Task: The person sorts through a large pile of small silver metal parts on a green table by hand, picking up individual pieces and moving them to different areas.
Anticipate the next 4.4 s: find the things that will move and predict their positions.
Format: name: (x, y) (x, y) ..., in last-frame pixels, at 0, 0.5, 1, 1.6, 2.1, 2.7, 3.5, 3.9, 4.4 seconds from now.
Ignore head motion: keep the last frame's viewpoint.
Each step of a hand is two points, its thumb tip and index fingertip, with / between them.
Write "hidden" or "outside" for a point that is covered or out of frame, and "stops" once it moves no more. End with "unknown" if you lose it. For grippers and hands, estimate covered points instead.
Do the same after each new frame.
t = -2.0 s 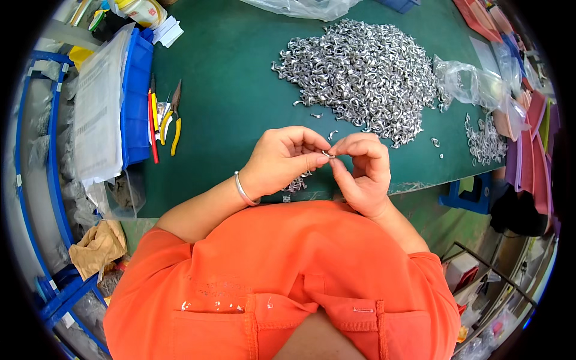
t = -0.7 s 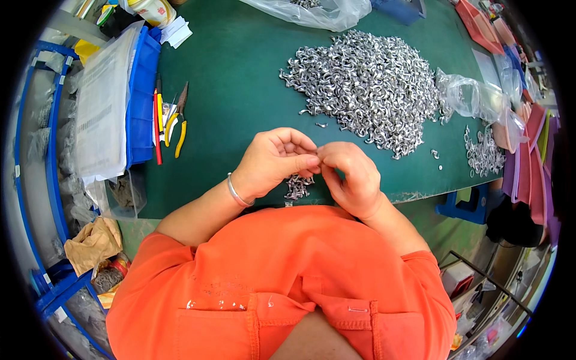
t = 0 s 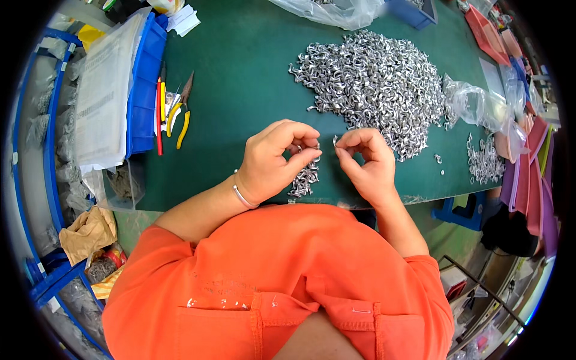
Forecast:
small silver metal part: (335, 140) (333, 146) (331, 153) (327, 149) hidden hidden hidden hidden hidden
small silver metal part: hidden hidden hidden hidden hidden hidden (340, 150) (336, 158) (335, 164)
left hand: (314, 151)/(312, 135) (317, 155)/(319, 135) (324, 159)/(321, 156) (323, 155)/(318, 146) (315, 147)/(315, 144) (297, 136)/(299, 130) (313, 150)/(318, 141) (325, 161)/(330, 151) (328, 165)/(328, 153)
right hand: (338, 149)/(345, 143) (337, 157)/(351, 142) (337, 159)/(353, 140) (333, 151)/(324, 142) (488, 101)/(481, 94) (322, 142)/(312, 121) (346, 153)/(352, 150) (337, 162)/(350, 153) (335, 170)/(349, 172)

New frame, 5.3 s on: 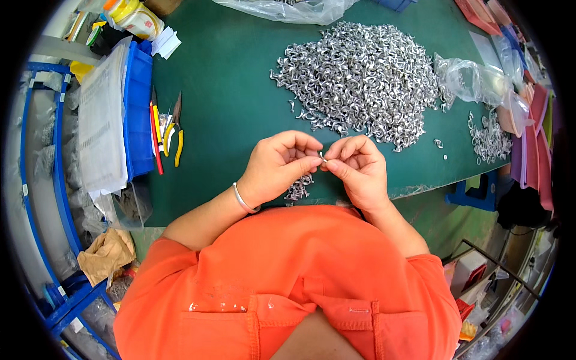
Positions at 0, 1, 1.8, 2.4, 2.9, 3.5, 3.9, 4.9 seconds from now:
small silver metal part: hidden hidden (347, 146) (344, 155) (335, 166) (328, 168) (320, 171) (320, 171)
small silver metal part: hidden hidden hidden hidden hidden hidden (351, 148) (322, 158)
left hand: (317, 160)/(318, 145) (303, 155)/(306, 149) (312, 155)/(314, 148) (323, 164)/(326, 153) (328, 168)/(330, 162) (323, 168)/(330, 164) (292, 161)/(297, 158) (317, 162)/(315, 148)
right hand: (330, 164)/(343, 156) (450, 85)/(448, 76) (349, 151)/(355, 144) (346, 161)/(361, 154) (336, 171)/(346, 176) (332, 181)/(338, 185) (362, 153)/(366, 145) (333, 165)/(336, 162)

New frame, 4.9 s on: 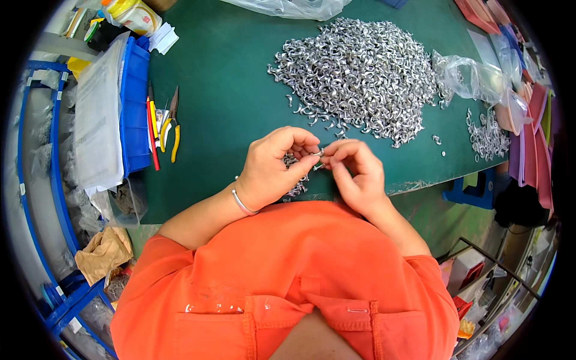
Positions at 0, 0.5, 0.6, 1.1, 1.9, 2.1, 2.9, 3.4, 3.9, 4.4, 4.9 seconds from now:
small silver metal part: (320, 153) (347, 143) hidden hidden hidden hidden hidden hidden hidden hidden hidden
small silver metal part: hidden hidden hidden (338, 137) (344, 142) (333, 153) (331, 157) (327, 158) hidden hidden hidden
left hand: (315, 156)/(313, 142) (308, 156)/(310, 138) (302, 154)/(305, 138) (303, 150)/(307, 136) (318, 158)/(321, 145) (325, 163)/(328, 155) (323, 162)/(321, 136) (321, 160)/(319, 138) (313, 162)/(313, 141) (307, 159)/(307, 141) (310, 157)/(312, 139)
right hand: (331, 160)/(334, 157) (358, 144)/(370, 145) (436, 103)/(445, 111) (349, 141)/(350, 139) (346, 147)/(361, 134) (338, 157)/(354, 141) (335, 164)/(357, 151) (332, 164)/(348, 166) (414, 117)/(422, 123) (471, 89)/(472, 87) (479, 88)/(480, 85)

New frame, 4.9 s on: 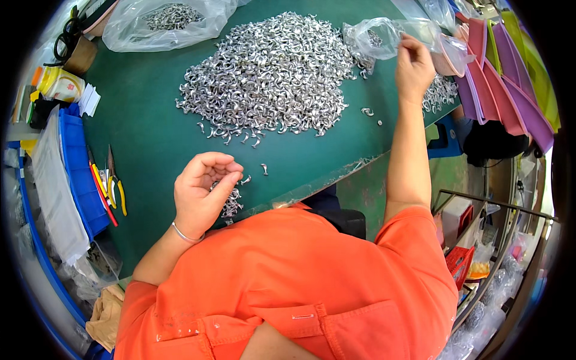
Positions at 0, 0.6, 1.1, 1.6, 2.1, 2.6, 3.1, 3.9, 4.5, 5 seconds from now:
small silver metal part: (265, 168) (261, 168) (276, 139) hidden hidden hidden hidden hidden hidden hidden
small silver metal part: hidden hidden hidden hidden (269, 149) (253, 165) (252, 169) hidden hidden hidden
small silver metal part: hidden hidden hidden hidden hidden hidden hidden (282, 170) (261, 169) (247, 168)
left hand: (234, 176)/(229, 158) (233, 170)/(228, 155) (238, 176)/(234, 159) (209, 141)/(208, 124) (229, 151)/(231, 135) (250, 169)/(252, 161) (247, 178)/(245, 172) (237, 183)/(239, 176) (248, 173)/(249, 164) (237, 173)/(232, 164)
right hand: (402, 44)/(402, 41) (269, 169)/(270, 163) (281, 137)/(291, 141) (275, 130)/(260, 128) (282, 149)/(279, 144) (263, 165)/(266, 158) (277, 150)/(278, 145) (286, 169)/(287, 162) (264, 172)/(264, 162) (264, 142)/(264, 136)

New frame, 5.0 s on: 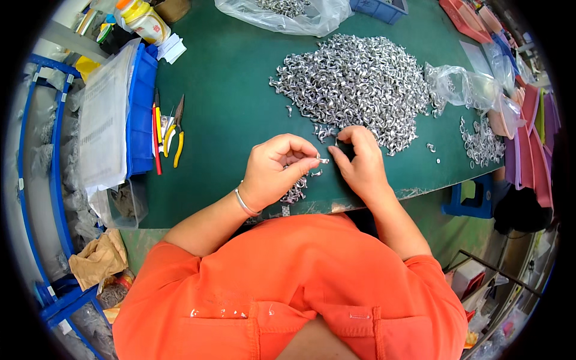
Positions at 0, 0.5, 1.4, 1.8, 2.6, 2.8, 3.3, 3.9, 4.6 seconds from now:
small silver metal part: hidden hidden hidden (338, 139) (358, 148) (431, 143) hidden hidden hidden
left hand: (313, 162)/(311, 152) (305, 166)/(310, 166) (293, 172)/(303, 171) (296, 175)/(306, 173) (308, 190)/(317, 179) (308, 188)/(314, 182) (310, 184)/(316, 181) (314, 153)/(319, 146) (314, 149)/(319, 142)
right hand: (341, 144)/(345, 138) (339, 152)/(355, 147) (342, 155)/(331, 145) (343, 145)/(344, 140) (366, 154)/(374, 159) (430, 149)/(434, 150) (360, 152)/(355, 140) (342, 156)/(342, 146) (338, 157)/(344, 152)

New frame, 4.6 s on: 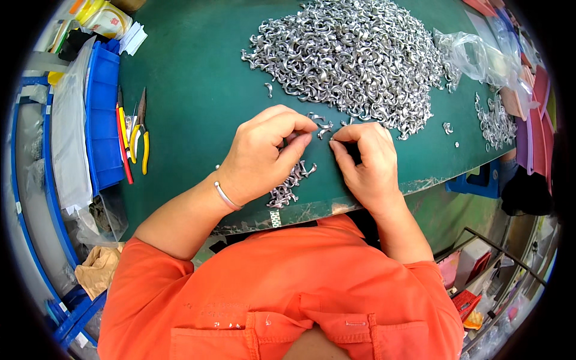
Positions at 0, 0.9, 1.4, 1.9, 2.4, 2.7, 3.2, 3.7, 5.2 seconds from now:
small silver metal part: (330, 139) (329, 145) (328, 150) (325, 153) hidden hidden hidden hidden hidden
small silver metal part: hidden hidden hidden hidden (307, 120) (307, 120) (298, 122) (315, 122) (320, 141)
left hand: (306, 137)/(311, 127) (312, 155)/(317, 143) (315, 158)/(319, 147) (314, 157)/(315, 151) (294, 169)/(298, 168) (299, 134)/(306, 119) (297, 126)/(298, 119) (304, 130)/(302, 123) (309, 147)/(311, 138)
right hand: (337, 144)/(344, 138) (331, 152)/(355, 143) (330, 152)/(347, 155) (329, 160)/(355, 148) (334, 143)/(332, 142) (328, 142)/(326, 137) (480, 52)/(485, 52) (328, 128)/(332, 118) (320, 147)/(337, 142)

